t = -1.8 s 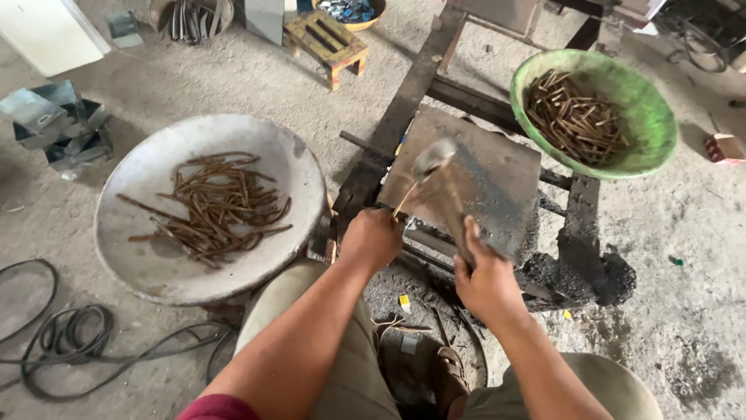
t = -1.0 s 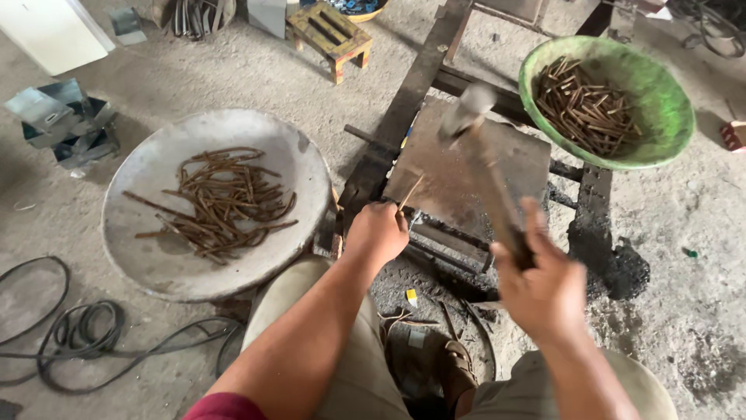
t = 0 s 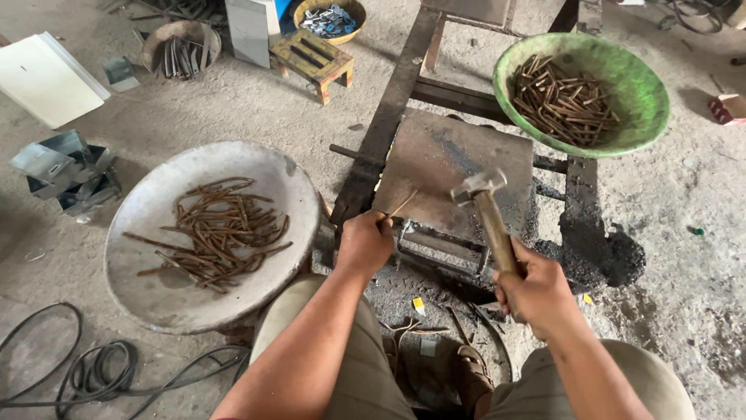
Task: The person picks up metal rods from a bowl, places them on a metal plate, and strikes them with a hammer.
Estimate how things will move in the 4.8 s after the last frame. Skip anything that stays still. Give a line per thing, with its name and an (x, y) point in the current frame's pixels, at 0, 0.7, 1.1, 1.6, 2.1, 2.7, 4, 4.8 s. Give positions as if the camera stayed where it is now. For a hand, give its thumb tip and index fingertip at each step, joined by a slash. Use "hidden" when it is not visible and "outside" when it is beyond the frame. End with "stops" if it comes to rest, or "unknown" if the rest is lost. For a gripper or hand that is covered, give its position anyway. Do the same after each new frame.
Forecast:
wooden-handled hammer: (492, 224) (444, 206) (467, 223) (660, 243) (464, 205) (479, 217) (478, 225) (479, 218)
rusty metal rod: hidden hidden hidden hidden hidden hidden (219, 189) (400, 205)
left hand: (387, 219)/(386, 219) (389, 218)/(387, 226) (384, 216)/(383, 221) (389, 219)/(389, 228) (383, 218)/(376, 229) (393, 227)/(389, 230) (233, 209)/(238, 202) (376, 223)/(380, 217)
right hand: (493, 274)/(498, 238) (463, 266)/(475, 216) (468, 275)/(477, 242) (545, 251)/(597, 219) (475, 257)/(485, 224) (475, 266)/(497, 232) (472, 268)/(494, 238) (478, 247)/(477, 222)

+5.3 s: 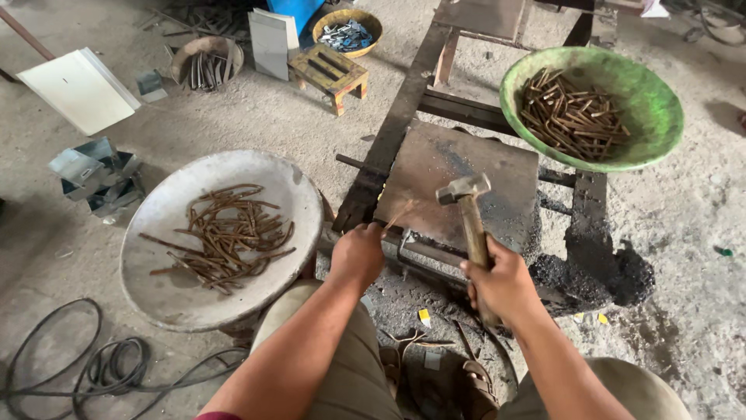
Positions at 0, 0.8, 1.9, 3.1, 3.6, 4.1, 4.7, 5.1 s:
wooden-handled hammer: (473, 231) (428, 221) (676, 269) (566, 137) (485, 200) (564, 163) (472, 236) (466, 230)
left hand: (372, 241)/(377, 233) (375, 234)/(379, 232) (387, 229)/(385, 232) (388, 236)/(387, 238) (392, 232)/(387, 239) (394, 232)/(387, 238) (389, 235)/(386, 234) (382, 231)/(384, 229)
right hand: (465, 267)/(464, 252) (448, 271)/(454, 228) (552, 250)/(556, 253) (525, 226)/(573, 177) (489, 268)/(516, 222) (522, 231)/(530, 231) (467, 271)/(474, 243) (464, 266)/(474, 231)

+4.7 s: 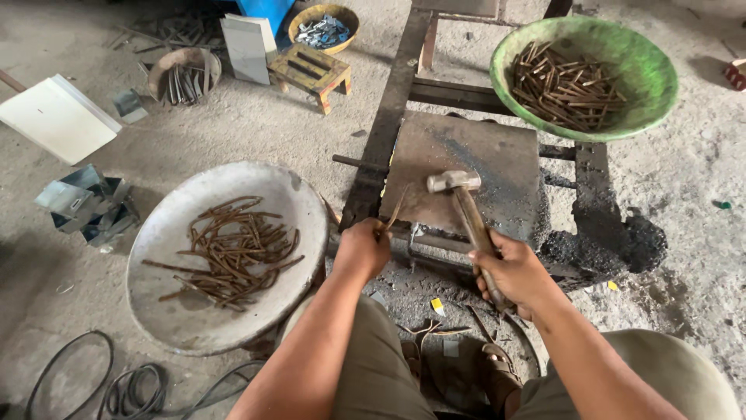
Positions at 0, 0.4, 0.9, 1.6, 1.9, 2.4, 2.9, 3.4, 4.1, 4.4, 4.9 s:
wooden-handled hammer: (471, 222) (465, 217) (463, 220) (465, 229) (467, 228) (550, 156) (598, 143) (522, 144) (438, 194) (453, 219) (664, 181)
rusty metal rod: (395, 212) (398, 209) (440, 249) (394, 211) (395, 210) (397, 208) (399, 207) (403, 204) (399, 207) stops
left hand: (387, 231)/(384, 230) (380, 228)/(382, 226) (432, 260)/(427, 235) (382, 227)/(382, 230) stops
right hand: (470, 258)/(473, 228) (467, 253)/(473, 217) (448, 255)/(474, 200) (468, 263)/(489, 218) (456, 240)/(456, 220) (504, 205)/(514, 195) (531, 192)/(555, 175) (497, 206)/(531, 160) (453, 225)/(462, 179) (470, 259)/(467, 210) (558, 200)/(565, 205)

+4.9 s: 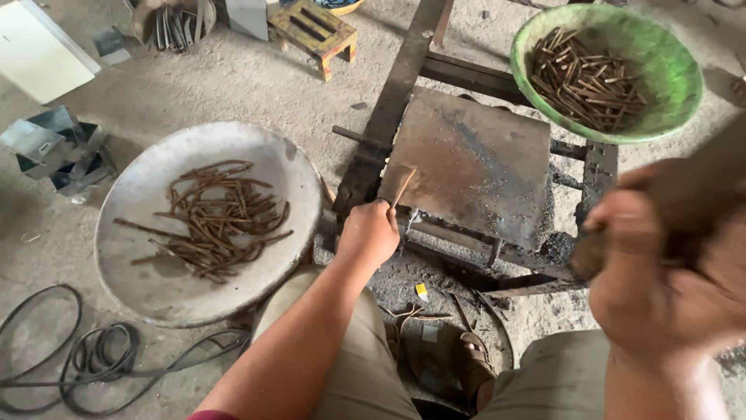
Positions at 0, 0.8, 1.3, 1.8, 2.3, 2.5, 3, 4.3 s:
wooden-handled hammer: (705, 187) (462, 185) (441, 191) (454, 208) (475, 219) stops
left hand: (391, 210)/(387, 217) (391, 215)/(386, 221) (394, 213)/(388, 218) (393, 221)/(401, 228) (417, 222)/(423, 222) (418, 213)/(421, 210) (218, 195)/(218, 194) (217, 235)/(223, 232)
right hand: (597, 197)/(601, 203) (459, 223)/(462, 195) (455, 218)/(468, 178) (459, 239)/(465, 197) (581, 158)/(629, 118) (636, 174)/(716, 156) (538, 212)/(558, 198) (531, 238)/(542, 214)

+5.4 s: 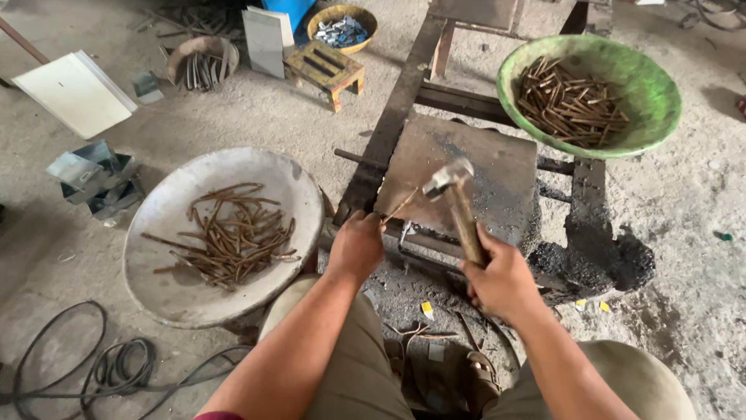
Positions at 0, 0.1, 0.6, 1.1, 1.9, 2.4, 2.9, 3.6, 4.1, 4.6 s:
wooden-handled hammer: (462, 216) (469, 200) (449, 220) (450, 205) (465, 176) (462, 188) (434, 209) (443, 191) (448, 226) (470, 231)
rusty metal rod: (400, 207) (399, 207) (400, 214) (402, 207) (398, 208) (397, 205) (395, 202) (396, 197) (376, 206) hidden
left hand: (377, 228)/(376, 228) (378, 228)/(377, 229) (382, 226)/(382, 227) (386, 225)/(384, 227) (384, 228)/(379, 234) (383, 223)/(378, 226) (384, 218)/(381, 221) (379, 216)/(378, 225) (369, 219)/(367, 219) (408, 236)/(409, 218)
right hand: (461, 265)/(471, 226) (478, 258)/(500, 205) (465, 268)/(470, 224) (460, 259)/(468, 212) (475, 237)/(489, 200) (470, 245)/(485, 200) (449, 257)/(460, 211) (447, 245)/(459, 205) (452, 256)/(465, 223) (543, 205)/(529, 198)

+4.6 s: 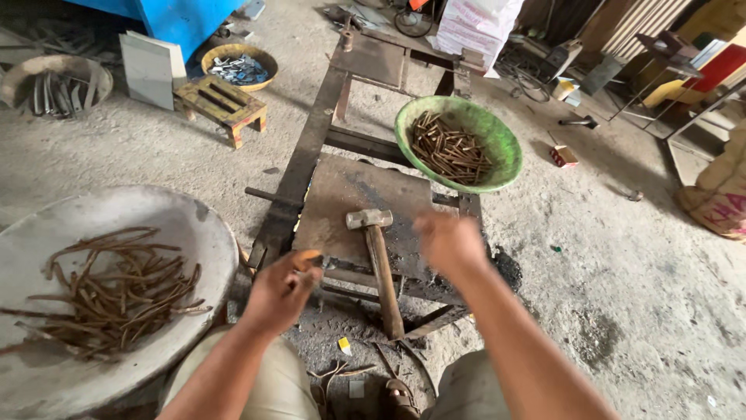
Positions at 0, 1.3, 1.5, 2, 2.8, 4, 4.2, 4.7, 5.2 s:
wooden-handled hammer: (379, 262) (379, 262) (370, 259) (373, 255) (361, 232) (370, 202) (360, 221) (348, 246) (348, 236)
rusty metal rod: hidden (233, 264) (289, 247) (297, 255) (304, 243) stops
left hand: (317, 273)/(316, 255) (218, 257)/(218, 253) (270, 239)/(274, 238) (291, 262)/(290, 262) stops
right hand: (431, 233)/(419, 228) (399, 278)/(406, 257) (368, 289)/(387, 254) (372, 282)/(368, 267) (372, 286)/(377, 276) (375, 262)/(389, 224) (376, 276)/(382, 235) (367, 294)/(369, 253) (368, 286)/(369, 243)

